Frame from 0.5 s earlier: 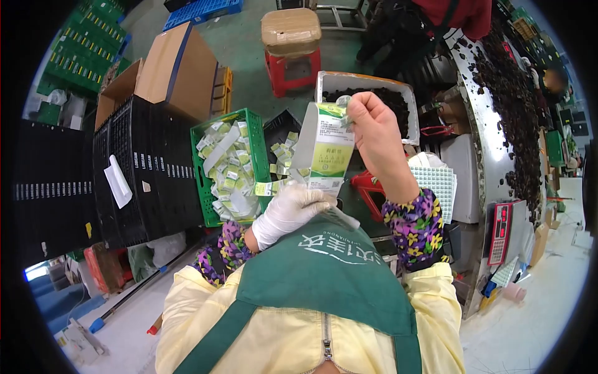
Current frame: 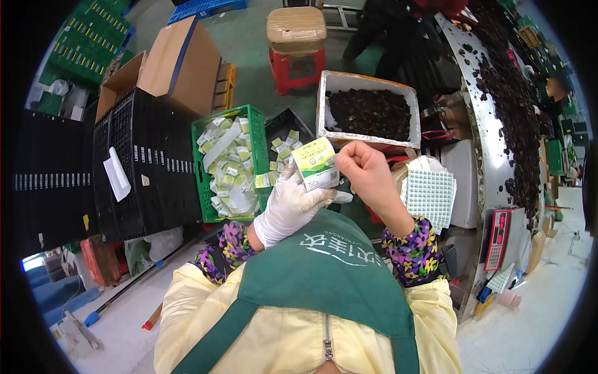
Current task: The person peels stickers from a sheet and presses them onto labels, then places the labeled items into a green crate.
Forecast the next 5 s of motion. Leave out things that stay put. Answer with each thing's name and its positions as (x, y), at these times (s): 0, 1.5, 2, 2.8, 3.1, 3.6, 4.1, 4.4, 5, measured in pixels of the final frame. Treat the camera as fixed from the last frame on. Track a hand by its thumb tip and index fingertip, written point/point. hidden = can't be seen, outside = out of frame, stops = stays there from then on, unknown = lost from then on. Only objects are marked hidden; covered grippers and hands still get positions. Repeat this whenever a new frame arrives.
strip of green and white labels: (316, 164) (291, 154) (292, 143) (286, 143) (290, 143) (327, 163) (313, 159) (313, 158) (315, 166)
sheet of small green stickers: (336, 196) (328, 193) (328, 182) (327, 185) (325, 189) (344, 217) (339, 195) (337, 199) (338, 205)
left hand: (326, 201)/(336, 192) (308, 180)/(309, 173) (285, 150)/(292, 146) (287, 149)/(288, 148) (285, 148)/(288, 147) (334, 201)/(337, 195) (325, 194)/(326, 183) stops
right hand: (335, 157)/(338, 163) (369, 148)/(371, 143) (374, 180)/(380, 162) (378, 168)/(382, 160) (375, 173)/(377, 173) (333, 133)/(331, 138) (340, 156)/(343, 160) (333, 165)/(341, 167) (340, 163)/(338, 150)

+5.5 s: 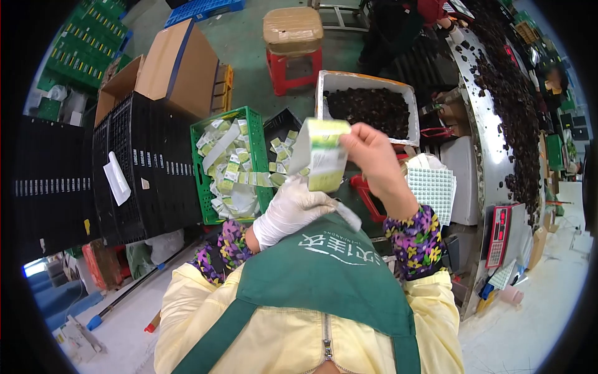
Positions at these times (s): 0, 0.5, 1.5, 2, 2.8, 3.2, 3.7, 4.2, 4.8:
strip of green and white labels: (325, 154) (317, 169) (294, 148) (294, 151) (310, 158) (313, 166) (312, 165) (326, 158) (315, 168)
sheet of small green stickers: (344, 214) (346, 207) (325, 185) (327, 182) (336, 197) (341, 200) (338, 207) (344, 208) (345, 207)
left hand: (331, 209)/(333, 203) (329, 204)/(330, 194) (297, 155)/(294, 158) (311, 173)/(311, 166) (324, 194)/(327, 177) (325, 203)/(327, 190) (326, 200)/(328, 187) (329, 213)/(331, 202) (329, 200)/(329, 191)
right hand: (341, 137)/(340, 142) (335, 164)/(333, 144) (356, 172)/(360, 162) (357, 140)/(357, 145) (334, 157)/(335, 164) (325, 169)/(331, 176) (338, 160)/(337, 150) (341, 138)/(339, 148) (332, 172)/(331, 155)

